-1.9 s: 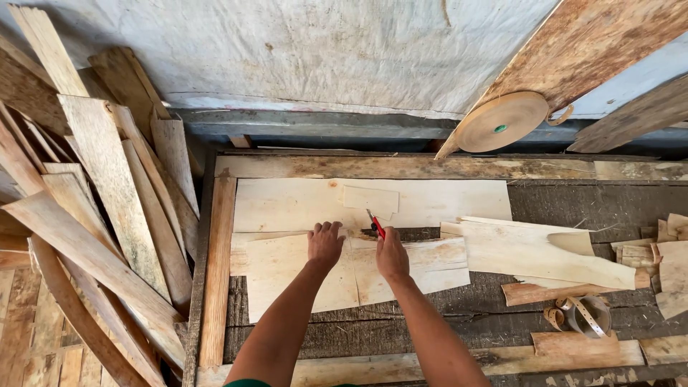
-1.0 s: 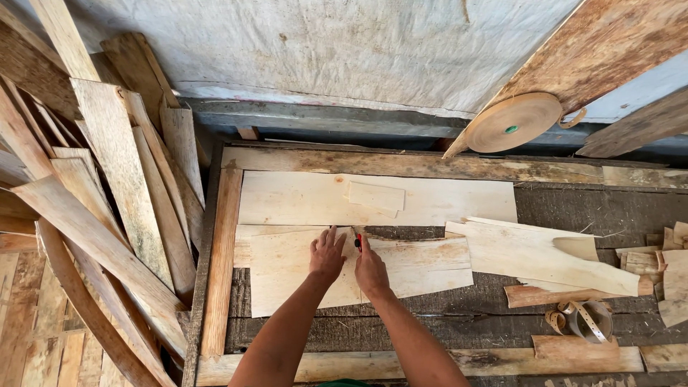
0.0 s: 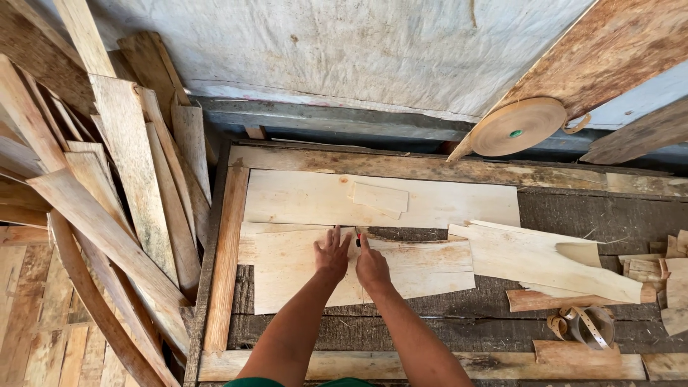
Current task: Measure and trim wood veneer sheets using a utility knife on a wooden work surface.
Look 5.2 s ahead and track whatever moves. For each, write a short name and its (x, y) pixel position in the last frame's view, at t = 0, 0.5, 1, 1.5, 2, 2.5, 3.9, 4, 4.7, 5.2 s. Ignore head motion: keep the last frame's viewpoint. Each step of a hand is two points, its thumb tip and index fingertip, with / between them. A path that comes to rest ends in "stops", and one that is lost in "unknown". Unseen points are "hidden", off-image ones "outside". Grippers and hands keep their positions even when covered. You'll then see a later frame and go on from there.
red utility knife: (358, 240) (360, 263) (364, 280) (366, 273) (364, 265) (360, 269) (362, 286) (361, 288) (366, 262) (365, 261)
left hand: (348, 258)/(348, 232) (345, 259)/(347, 233) (343, 267)/(347, 237) (342, 283)/(347, 254) (342, 287)/(346, 253) (341, 286)/(345, 254) (342, 307)/(348, 256) stops
right hand: (362, 256)/(366, 231) (364, 280)/(368, 253) (368, 290)/(372, 270) (369, 285)/(373, 261) (364, 273)/(368, 250) (364, 280)/(367, 255) (362, 304)/(370, 273) (363, 305)/(369, 276) (367, 272)/(372, 248) (365, 271)/(370, 247)

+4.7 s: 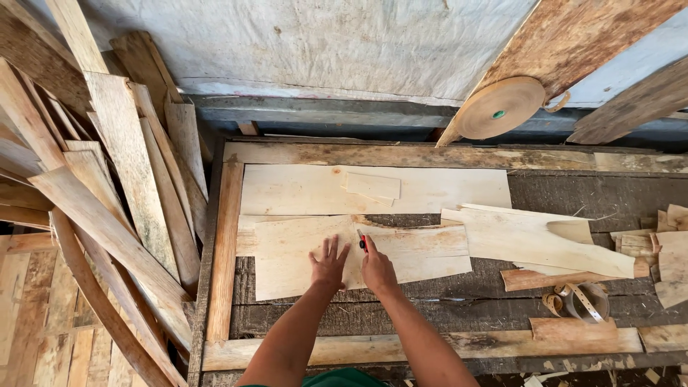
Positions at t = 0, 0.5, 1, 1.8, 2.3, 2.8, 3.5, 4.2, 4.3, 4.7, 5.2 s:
red utility knife: (363, 243) (362, 240) (362, 245) (387, 275) (413, 266) stops
pale rectangular veneer sheet: (306, 256) (306, 256) (306, 256) (308, 256) (317, 262) (317, 262) (333, 282) (331, 279) (331, 274) (331, 256) (341, 246)
left hand: (344, 291)/(347, 242) (346, 291)/(347, 240) (346, 289)/(346, 240) (349, 285)/(346, 240) (339, 252)/(332, 224) (334, 244)/(326, 221) (335, 241)/(331, 244) (336, 237)/(334, 240) (335, 232)/(333, 236) (382, 261)/(381, 232) (346, 228)/(331, 201)
right hand: (366, 255)/(370, 233) (364, 255)/(368, 232) (363, 262)/(370, 238) (387, 279)/(390, 280) (386, 260)/(388, 249) (365, 254)/(365, 254) (372, 252)/(379, 237) (373, 248)/(390, 230) (384, 246)/(380, 243) (388, 238)/(380, 242) (398, 234)/(390, 242)

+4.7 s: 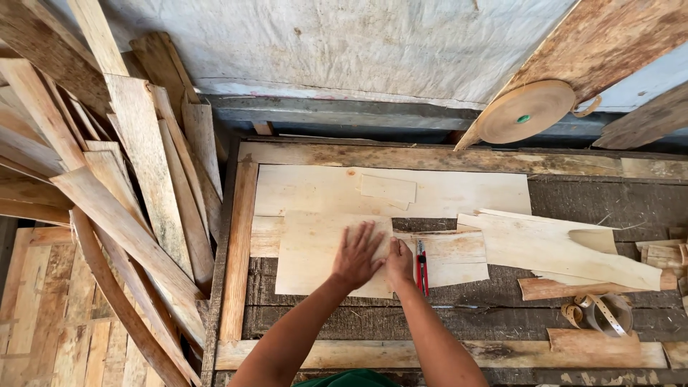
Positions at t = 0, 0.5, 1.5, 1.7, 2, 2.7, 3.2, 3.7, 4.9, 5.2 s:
pale rectangular veneer sheet: (335, 255) (345, 245) (355, 256) (358, 259) (359, 266) (358, 251) (361, 247) (337, 269) (296, 284) (296, 282)
left hand: (387, 261)/(386, 232) (352, 226)/(337, 199) (318, 222)/(302, 225) (321, 226)/(307, 229) (320, 229)/(303, 230) (314, 226)/(306, 234) (306, 234)/(306, 237) (291, 252)/(283, 246) (306, 295)/(288, 267) (306, 294)/(287, 266)
right hand: (393, 237)/(385, 241) (403, 234)/(395, 241) (377, 239)/(397, 219) (332, 268)/(345, 235) (382, 250)/(403, 230) (415, 249)/(419, 241) (404, 260)/(409, 256) (386, 275)/(384, 271) (350, 280)/(351, 270) (348, 280)/(350, 272)

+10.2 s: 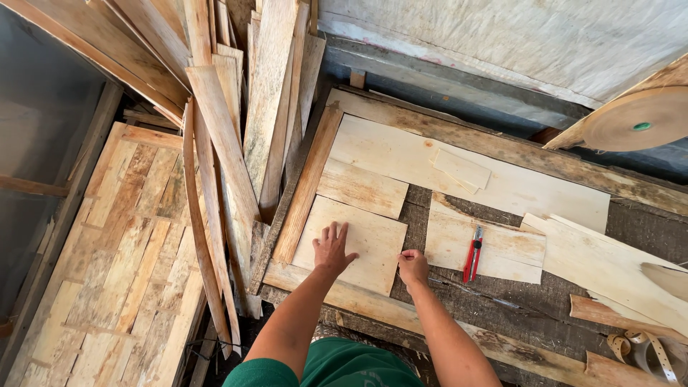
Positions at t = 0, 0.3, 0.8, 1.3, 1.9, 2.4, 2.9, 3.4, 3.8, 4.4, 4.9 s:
red utility knife: (473, 255) (473, 255) (473, 255) (473, 255) (473, 255) (473, 255) (486, 249) (477, 250) (417, 246) (419, 234) (419, 235)
left hand: (358, 257)/(346, 221) (358, 255)/(345, 210) (357, 251)/(343, 196) (357, 249)/(345, 196) (357, 249)/(346, 197) (371, 220)/(354, 186) (371, 223)/(356, 189) (371, 238)/(355, 191) stops
right hand: (398, 255)/(402, 255) (391, 253)/(400, 243) (382, 234)/(389, 209) (388, 223)/(390, 207) (387, 219)/(389, 212) (388, 221)/(390, 214) (462, 257)/(482, 245) (468, 268)/(485, 252) (411, 251)/(414, 247) (408, 241)/(409, 245) (411, 240)/(413, 241)

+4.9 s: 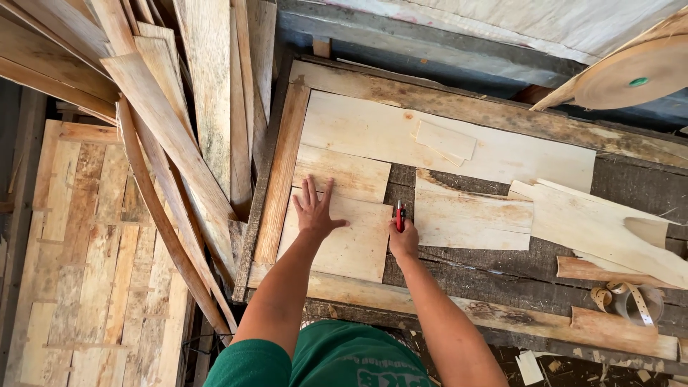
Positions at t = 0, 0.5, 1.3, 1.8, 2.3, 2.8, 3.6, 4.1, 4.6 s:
red utility knife: (400, 218) (402, 219) (362, 197) (332, 180) (310, 166) (307, 165) (308, 168) (311, 168) (321, 170)
pale rectangular veneer sheet: (335, 235) (337, 237) (327, 246) stops
left hand: (351, 227)/(330, 177) (352, 227)/(330, 177) (329, 198)/(309, 174) stops
right hand: (392, 222)/(394, 222) (391, 222)/(394, 222) (360, 204)/(362, 198) (339, 188)/(336, 174) (325, 173)/(311, 158) (325, 175)/(310, 157) (329, 184)/(310, 160) (337, 181)/(313, 161) (347, 179)/(322, 162)

